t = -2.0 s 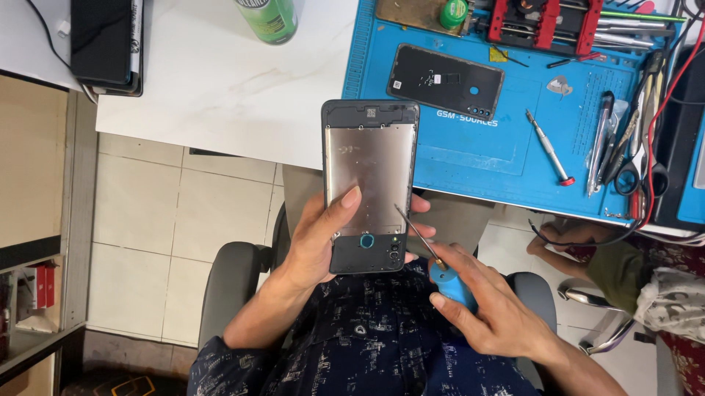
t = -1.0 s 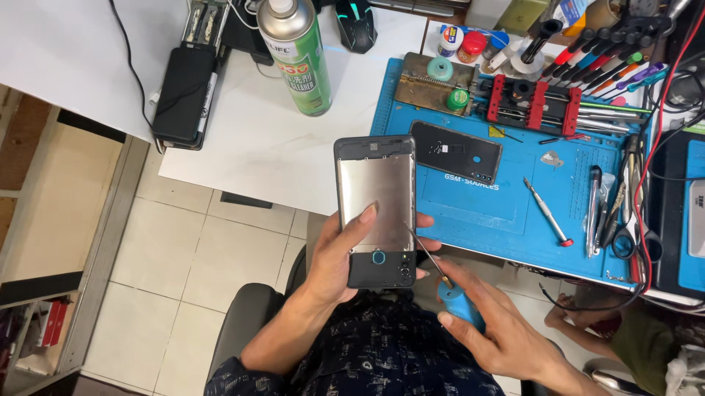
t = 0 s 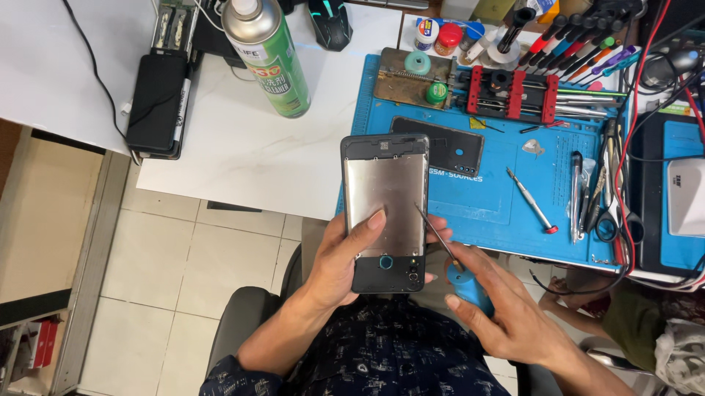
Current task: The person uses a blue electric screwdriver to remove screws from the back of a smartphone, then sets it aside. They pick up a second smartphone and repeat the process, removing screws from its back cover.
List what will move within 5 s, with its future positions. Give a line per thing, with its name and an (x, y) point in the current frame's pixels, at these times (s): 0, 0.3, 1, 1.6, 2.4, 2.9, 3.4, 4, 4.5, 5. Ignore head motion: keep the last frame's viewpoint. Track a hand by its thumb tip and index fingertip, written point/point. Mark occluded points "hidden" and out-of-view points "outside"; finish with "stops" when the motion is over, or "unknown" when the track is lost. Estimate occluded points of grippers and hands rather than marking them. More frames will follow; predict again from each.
smartphone with exposed metal back: (387, 212) (380, 208) (382, 220) (380, 221) (382, 222) (381, 227) (370, 226) (371, 227) (376, 235) (387, 240)
blue electric screwdriver: (463, 282) (461, 284) (458, 288) (458, 288) (461, 286) (459, 277) (449, 289) (452, 284) (458, 277) (465, 280)
left hand: (385, 219)/(425, 209) (378, 215)/(417, 203) (380, 228)/(416, 209) (379, 230)/(415, 212) (383, 230)/(418, 218) (383, 239)/(417, 218) (377, 237)/(398, 205) (382, 239)/(400, 208) (386, 247)/(406, 215) (393, 254)/(411, 219)

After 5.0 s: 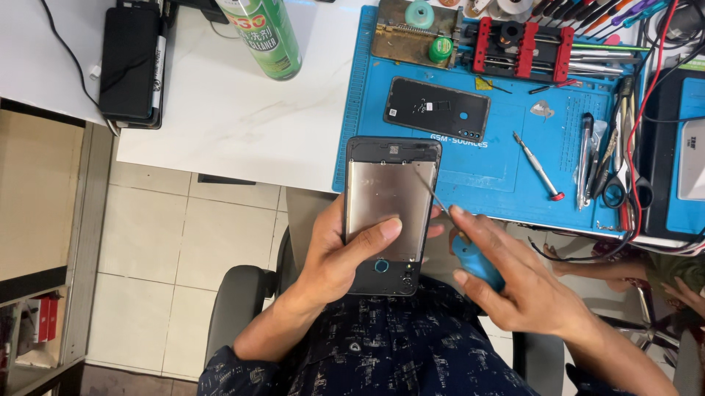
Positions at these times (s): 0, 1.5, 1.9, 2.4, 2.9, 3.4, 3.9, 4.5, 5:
smartphone with exposed metal back: (389, 215) (406, 209) (406, 209) (407, 209) (408, 216) (414, 222) (411, 213) (410, 208) (394, 187)
blue electric screwdriver: (469, 253) (468, 268) (467, 264) (469, 265) (470, 262) (474, 258) (496, 263) (504, 250) (480, 294)
left hand: (396, 230)/(414, 191) (419, 228)/(425, 183) (419, 226)/(427, 180) (421, 228)/(424, 184) (420, 234)/(418, 203) (425, 246)/(422, 230) (420, 223)/(436, 194) (419, 217)/(436, 188) (403, 178)/(422, 158)
right hand: (461, 282)/(458, 217) (456, 292)/(467, 234) (455, 287)/(463, 224) (458, 288)/(468, 223) (459, 287)/(468, 222) (461, 279)/(472, 213) (490, 290)/(482, 228) (499, 282)/(486, 218) (479, 324)/(458, 261)

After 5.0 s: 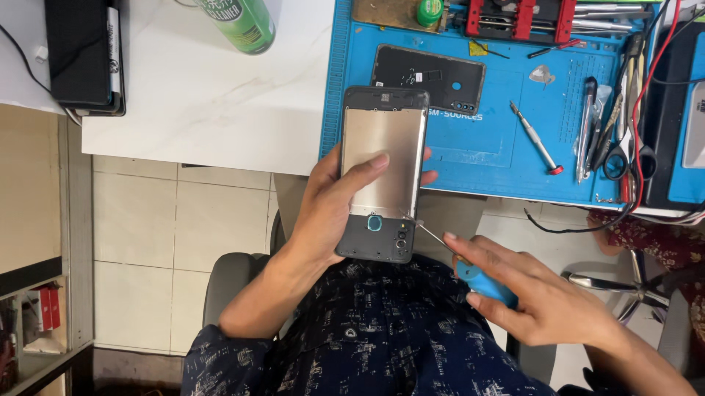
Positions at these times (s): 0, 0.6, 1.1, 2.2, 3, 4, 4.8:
smartphone with exposed metal back: (381, 173) (388, 176) (390, 178) (387, 182) (392, 193) (391, 199) (388, 201)
blue electric screwdriver: (476, 277) (478, 271) (483, 263) (483, 250) (493, 196) (489, 208) (492, 219)
left hand: (390, 163)/(411, 137) (395, 168)/(415, 139) (395, 174)/(416, 145) (393, 178)/(416, 153) (398, 191)/(416, 164) (396, 206)/(404, 164) (393, 203)/(411, 169)
right hand: (476, 307)/(453, 244) (475, 299)/(454, 237) (480, 293)/(459, 230) (479, 280)/(458, 217) (483, 226)/(471, 157) (477, 234)/(469, 166) (483, 251)/(478, 182)

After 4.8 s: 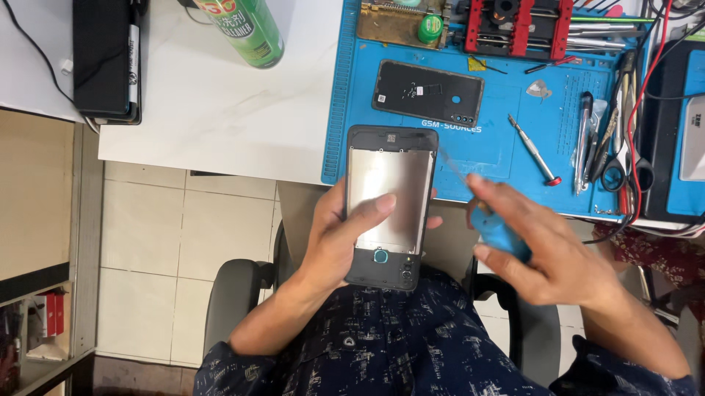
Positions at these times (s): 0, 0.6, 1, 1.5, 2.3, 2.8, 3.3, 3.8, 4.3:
smartphone with exposed metal back: (389, 206) (398, 209) (402, 210) (403, 211) (397, 208) (397, 195) (407, 128) (394, 163) (402, 169)
blue electric screwdriver: (490, 225) (487, 226) (491, 227) (497, 225) (491, 238) (493, 222) (483, 228) (488, 205) (489, 232)
left hand: (394, 206)/(411, 176) (403, 210)/(424, 181) (406, 218)/(419, 184) (408, 218)/(418, 187) (403, 209)/(419, 182) (404, 193)/(423, 167) (403, 110)/(422, 97) (391, 149)/(408, 136) (399, 156)/(412, 144)
right hand: (481, 257)/(476, 189) (477, 252)/(476, 189) (480, 255)/(470, 189) (487, 252)/(478, 187) (484, 269)/(474, 204) (482, 249)/(474, 184) (473, 252)/(466, 192) (477, 230)/(466, 167) (479, 258)/(470, 197)

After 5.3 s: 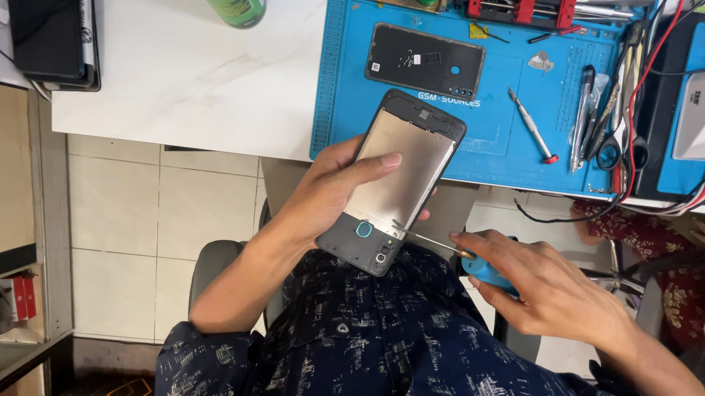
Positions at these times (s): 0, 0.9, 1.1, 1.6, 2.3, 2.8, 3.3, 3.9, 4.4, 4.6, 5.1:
smartphone with exposed metal back: (392, 180) (394, 187) (395, 189) (398, 182) (369, 84) (366, 89) (366, 95) (437, 172) (442, 183) stops
blue electric screwdriver: (483, 267) (498, 252) (494, 254) (529, 204) (439, 254) (458, 255) (470, 251) (523, 212) (496, 228) (496, 226) (500, 217)
left hand: (401, 168)/(424, 159) (401, 176)/(424, 169) (402, 180)/(417, 181) (405, 166)/(408, 183) (308, 87)/(390, 38) (304, 93)/(387, 44) (303, 100)/(387, 49) (393, 137)/(473, 157) (394, 144)/(475, 148) (404, 152)/(483, 140) (399, 165)/(476, 146)
right hand: (483, 289)/(456, 246) (494, 278)/(479, 224) (492, 281)/(472, 230) (511, 231)/(514, 169) (428, 276)/(430, 221) (443, 277)/(454, 223) (456, 273)/(473, 215) (510, 243)/(511, 179) (485, 254)/(479, 195) (488, 256)/(478, 194) (489, 242)/(483, 180)

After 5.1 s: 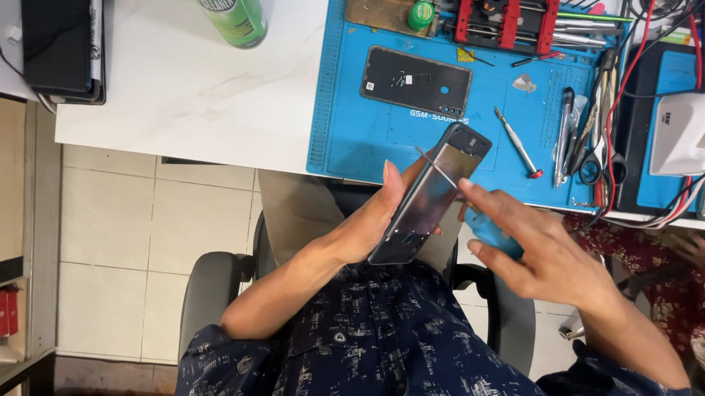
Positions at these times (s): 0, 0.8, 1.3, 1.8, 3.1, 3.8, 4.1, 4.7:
smartphone with exposed metal back: (431, 195) (417, 186) (399, 154) (349, 66) (278, 100) (287, 105) stops
blue electric screwdriver: (486, 227) (499, 206) (520, 188) (510, 177) (537, 161) stops
small black SIM tray: (420, 79) (420, 79) (420, 79) (420, 79) (420, 79) (420, 79) (420, 79) (367, 20)
left hand: (389, 176)/(461, 160) (377, 159)/(448, 154) (412, 160)/(420, 131) (347, 32)/(359, 42) (287, 101)/(262, 72) (401, 84)/(407, 71) (407, 80)/(401, 87) (357, 33)/(353, 33)
right hand: (476, 251)/(469, 192) (479, 229)/(497, 169) (501, 197)/(530, 150) (494, 180)/(523, 145) (522, 174)/(551, 137) stops

